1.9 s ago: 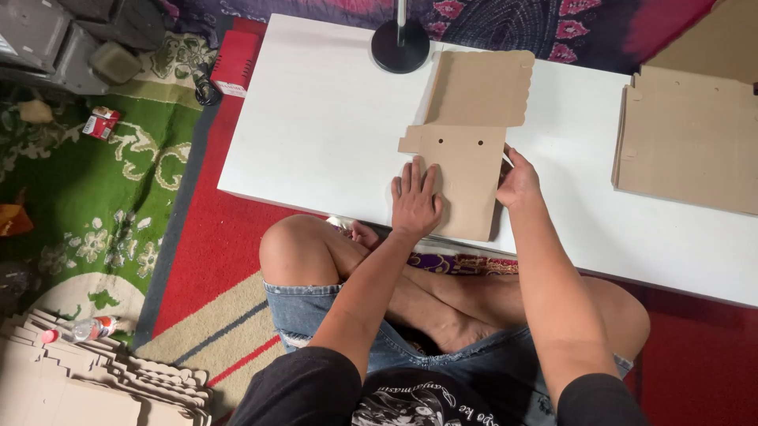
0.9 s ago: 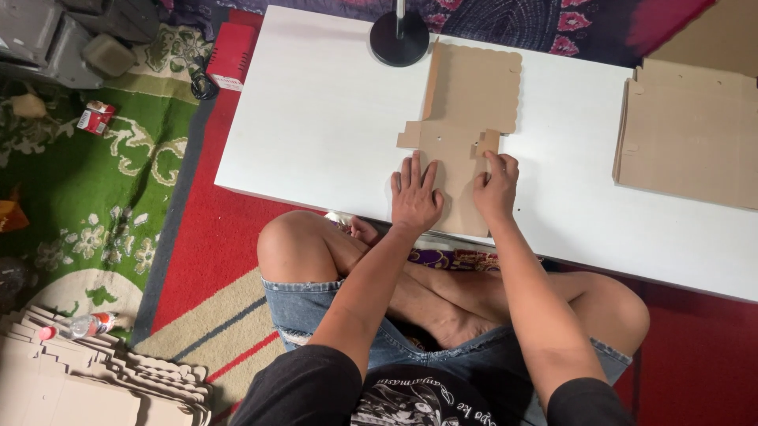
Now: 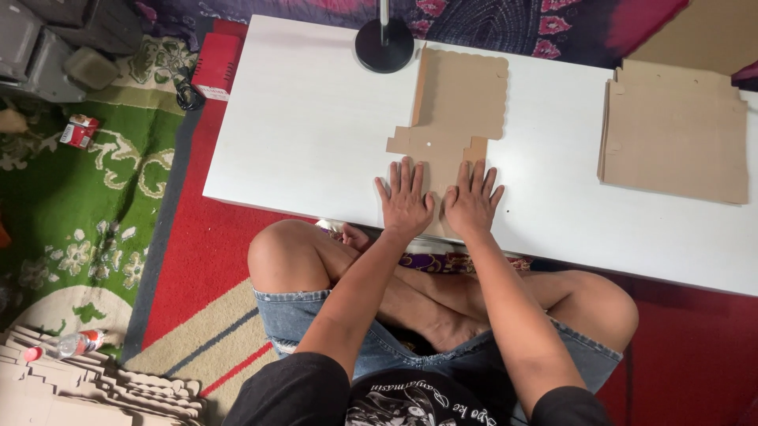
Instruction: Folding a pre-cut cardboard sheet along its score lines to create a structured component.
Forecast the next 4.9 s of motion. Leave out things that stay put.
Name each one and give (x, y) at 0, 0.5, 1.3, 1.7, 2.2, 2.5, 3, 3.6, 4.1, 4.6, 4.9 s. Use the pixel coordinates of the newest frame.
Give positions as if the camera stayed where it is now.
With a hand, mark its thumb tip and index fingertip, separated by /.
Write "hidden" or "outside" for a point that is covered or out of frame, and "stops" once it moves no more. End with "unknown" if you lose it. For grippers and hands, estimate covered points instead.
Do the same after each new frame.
left hand: (430, 196)/(421, 165) (414, 173)/(387, 137) (401, 153)/(376, 137) (410, 154)/(399, 136) (417, 159)/(421, 150) (421, 164)/(428, 155) (419, 149)/(428, 137) (418, 160)/(415, 137) (426, 169)/(418, 140) stops
right hand: (452, 188)/(465, 165) (453, 189)/(467, 166) (454, 189)/(468, 167) (453, 190)/(466, 167) (454, 189)/(467, 166) (454, 189)/(467, 166) (454, 189)/(467, 165) (453, 190)/(466, 166) (452, 187)/(467, 163) (456, 173)/(475, 151) (458, 175)/(477, 152)

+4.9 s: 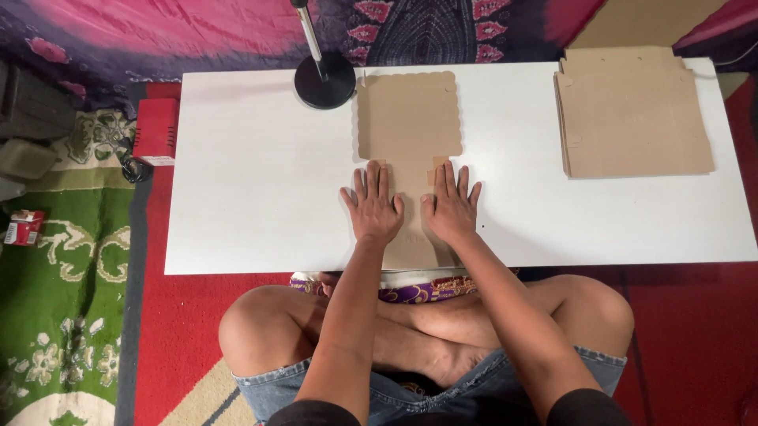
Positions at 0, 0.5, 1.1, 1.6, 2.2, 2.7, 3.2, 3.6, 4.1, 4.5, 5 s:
left hand: (396, 197)/(383, 168) (397, 196)/(383, 168) (396, 196)/(382, 168) (385, 213)/(381, 183) stops
right hand: (425, 197)/(440, 169) (427, 213)/(440, 184) (427, 205)/(439, 176) (419, 225)/(430, 195) (417, 213)/(431, 183) (418, 196)/(431, 168) (420, 210)/(434, 181) (419, 214)/(432, 186) (418, 198)/(432, 169) (419, 224)/(432, 194) (420, 201)/(435, 173)

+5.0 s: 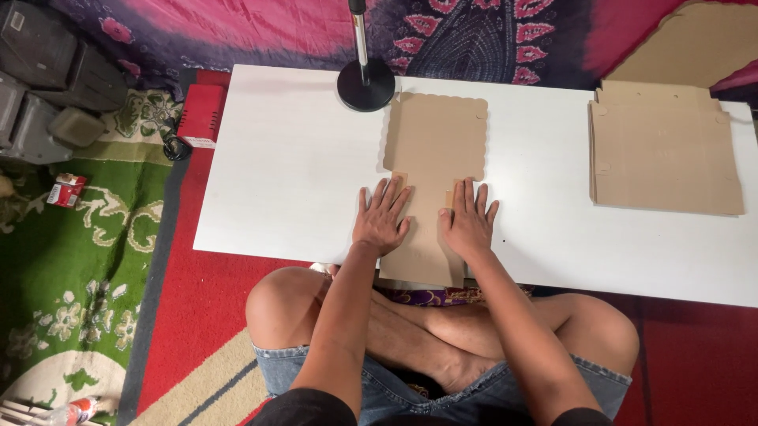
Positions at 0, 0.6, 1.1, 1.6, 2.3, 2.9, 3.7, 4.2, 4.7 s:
right hand: (443, 210)/(460, 185) (445, 208)/(459, 183) (443, 227)/(456, 200) (445, 220)/(459, 194) (445, 224)/(460, 197) (444, 210)/(460, 184) (443, 212)/(460, 187) (440, 220)/(456, 193) (439, 236)/(454, 209)

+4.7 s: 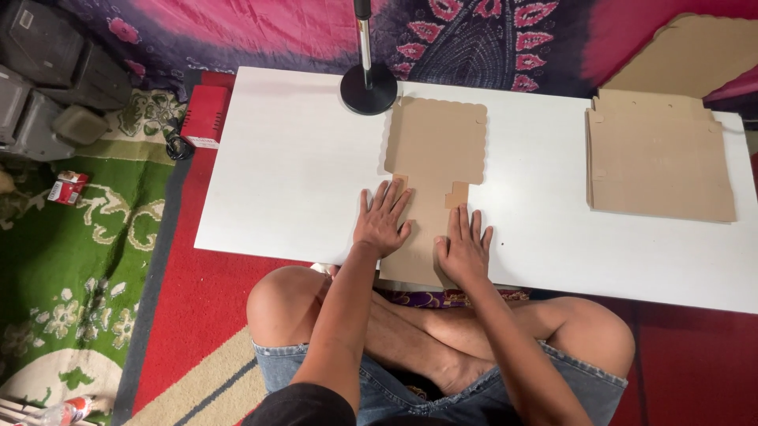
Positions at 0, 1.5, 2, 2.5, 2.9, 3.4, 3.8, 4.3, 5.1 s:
right hand: (439, 238)/(454, 212) (445, 232)/(460, 206) (445, 222)/(461, 197) (443, 218)/(459, 193) (440, 238)/(457, 212) (444, 211)/(461, 187) (441, 234)/(457, 207) stops

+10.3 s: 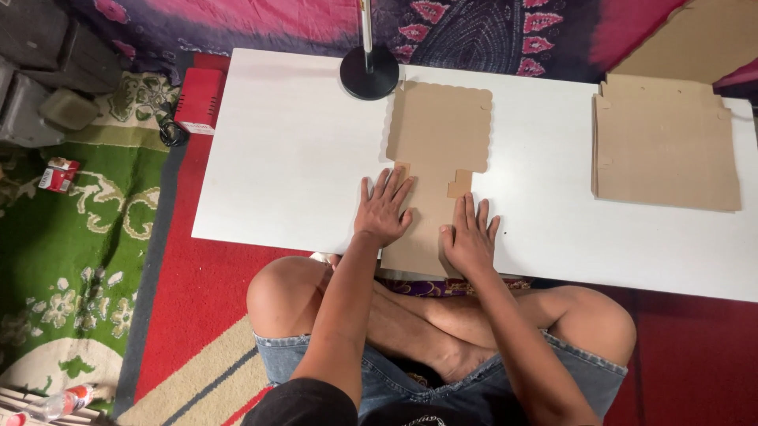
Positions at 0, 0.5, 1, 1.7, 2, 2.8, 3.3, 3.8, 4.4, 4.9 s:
right hand: (444, 227)/(460, 200) (447, 205)/(463, 180) (446, 204)/(463, 179) (445, 209)/(463, 184) (445, 214)/(461, 189) (443, 220)/(461, 195) (448, 204)/(465, 179) (445, 214)/(462, 189) (444, 226)/(461, 199) (447, 219)/(464, 192)

